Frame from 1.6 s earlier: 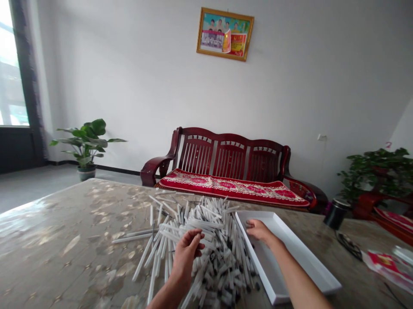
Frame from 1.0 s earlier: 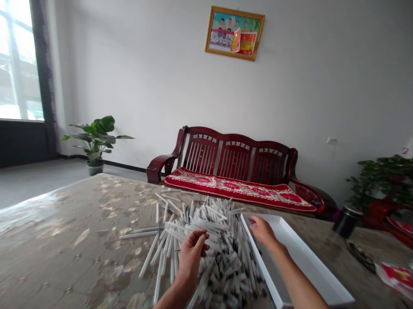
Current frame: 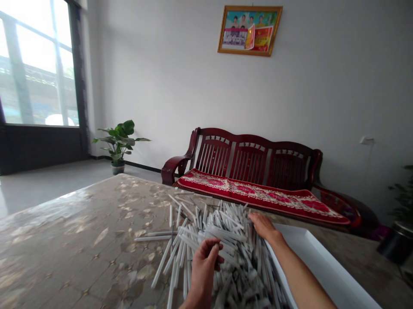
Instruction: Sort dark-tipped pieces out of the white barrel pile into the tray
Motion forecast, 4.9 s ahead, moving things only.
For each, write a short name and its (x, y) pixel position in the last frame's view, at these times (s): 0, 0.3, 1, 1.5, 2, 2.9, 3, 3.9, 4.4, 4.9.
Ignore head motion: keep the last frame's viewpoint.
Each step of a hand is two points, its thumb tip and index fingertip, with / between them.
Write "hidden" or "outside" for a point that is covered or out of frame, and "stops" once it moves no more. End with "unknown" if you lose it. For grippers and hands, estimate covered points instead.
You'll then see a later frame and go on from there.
translucent white pen barrel: hidden hidden hidden (215, 244) (215, 243) (212, 244) (212, 245) (215, 243) (228, 253) (229, 254)
left hand: (222, 244)/(219, 244) (221, 245)/(219, 244) (230, 248)/(233, 249) (215, 235)/(215, 241) (221, 242)/(216, 241) (215, 240)/(212, 245) (215, 241)/(213, 245) (222, 240)/(218, 245) (231, 250)/(225, 250) (234, 253)/(227, 252)
right hand: (259, 223)/(250, 223) (256, 222)/(249, 224) (231, 267)/(216, 255) (252, 253)/(252, 256) (251, 250)/(251, 257) (272, 284)/(277, 295) (272, 284)/(276, 294) (243, 288)/(237, 290) (249, 260)/(247, 255) (248, 260)/(246, 257)

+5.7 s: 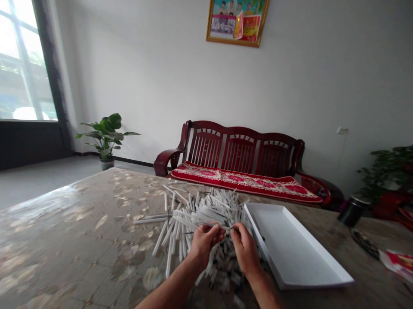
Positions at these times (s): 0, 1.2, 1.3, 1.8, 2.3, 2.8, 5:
translucent white pen barrel: (217, 227) (220, 230) (220, 229) (216, 238) (213, 222) (225, 228) (266, 231)
left hand: (222, 225)/(217, 227) (226, 229)/(222, 231) (228, 231)/(226, 233) (220, 224)/(222, 233) (215, 221)/(212, 219) (218, 221)/(214, 224) (213, 222)/(211, 222)
right hand: (233, 228)/(230, 232) (235, 225)/(235, 239) (238, 223)/(237, 238) (235, 241)/(230, 238) (239, 249)/(227, 247) (237, 230)/(238, 230) (260, 230)/(256, 218)

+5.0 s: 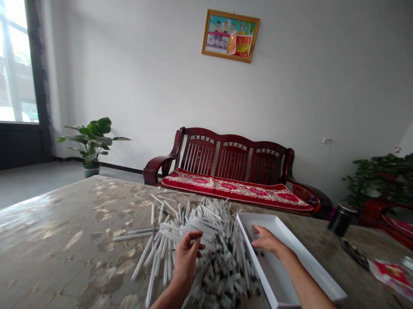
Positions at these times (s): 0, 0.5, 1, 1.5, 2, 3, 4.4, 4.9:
translucent white pen barrel: hidden hidden hidden hidden (212, 235) (190, 238) (163, 228) (166, 230)
left hand: (203, 237)/(201, 236) (201, 236)/(199, 236) (199, 236)/(199, 236) (201, 239)/(202, 237) (207, 237)/(208, 234) (192, 228)/(194, 235) (166, 225)/(166, 225) (165, 223)/(167, 227)

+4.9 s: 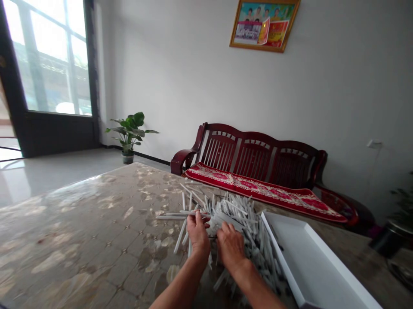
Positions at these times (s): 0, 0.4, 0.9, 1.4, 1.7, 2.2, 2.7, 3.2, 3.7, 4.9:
translucent white pen barrel: (199, 216) (197, 216) (207, 220) (226, 225) (231, 234) (224, 226) (228, 232) (235, 234) stops
thin dark pen refill: hidden (221, 225) (232, 227) (234, 219) hidden hidden hidden hidden hidden hidden
left hand: (198, 210)/(199, 214) (198, 210)/(199, 214) (211, 217)/(212, 221) (232, 221)/(230, 227) (239, 226)/(235, 233) (230, 223)/(227, 225) (234, 226)/(231, 229) (239, 230)/(235, 232) stops
right hand: (222, 237)/(216, 232) (234, 231)/(230, 232) (243, 233)/(238, 233) (242, 229)/(236, 221) (255, 225)/(247, 213) (269, 286)/(260, 289) (265, 280)/(253, 280) (251, 243)/(249, 242) (253, 239)/(253, 238) (253, 240)/(252, 237)

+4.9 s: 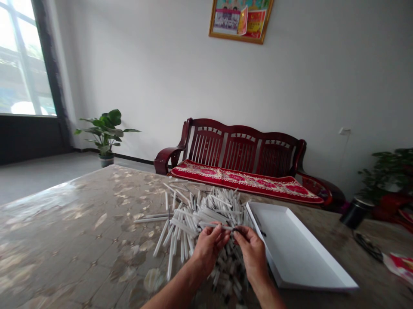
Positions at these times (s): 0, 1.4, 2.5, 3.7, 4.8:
translucent white pen barrel: (219, 227) (222, 230) (220, 232) (221, 226) (226, 241)
left hand: (222, 225)/(218, 226) (227, 227)/(222, 230) (224, 225)/(229, 243) (222, 223)/(219, 224) (230, 238)/(233, 234)
right hand: (234, 231)/(235, 228) (236, 229)/(234, 241) (240, 227)/(238, 241) (233, 233)/(229, 232) (235, 230)/(231, 242)

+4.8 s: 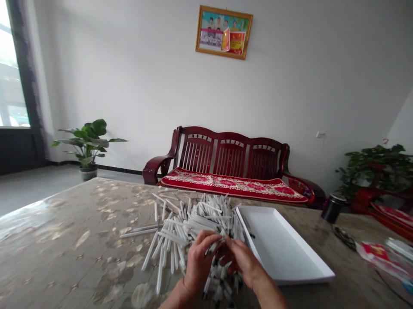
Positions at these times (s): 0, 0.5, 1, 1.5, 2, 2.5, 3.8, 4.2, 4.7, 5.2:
translucent white pen barrel: (216, 246) (253, 222) (253, 226) hidden hidden hidden hidden hidden hidden hidden
translucent white pen barrel: hidden hidden hidden hidden hidden (212, 225) (185, 226) (184, 225) (203, 232) (200, 231)
thin dark pen refill: hidden hidden hidden hidden hidden hidden (222, 225) (212, 231) (217, 234) hidden
left hand: (219, 243)/(221, 239) (212, 239)/(217, 232) (209, 237)/(216, 236) (199, 230)/(205, 229) (196, 232)/(202, 228) (203, 231)/(206, 221) (193, 221)/(190, 226) (189, 221)/(187, 226) (208, 226)/(204, 230) (207, 226)/(204, 231)
right hand: (224, 234)/(221, 247) (249, 211)/(248, 218) (249, 218)/(249, 219) (252, 236)/(247, 221) (227, 218)/(224, 213) (223, 223)/(218, 223) (230, 231)/(228, 233) (224, 236)/(220, 238) (222, 236)/(219, 238) (217, 239)/(218, 241)

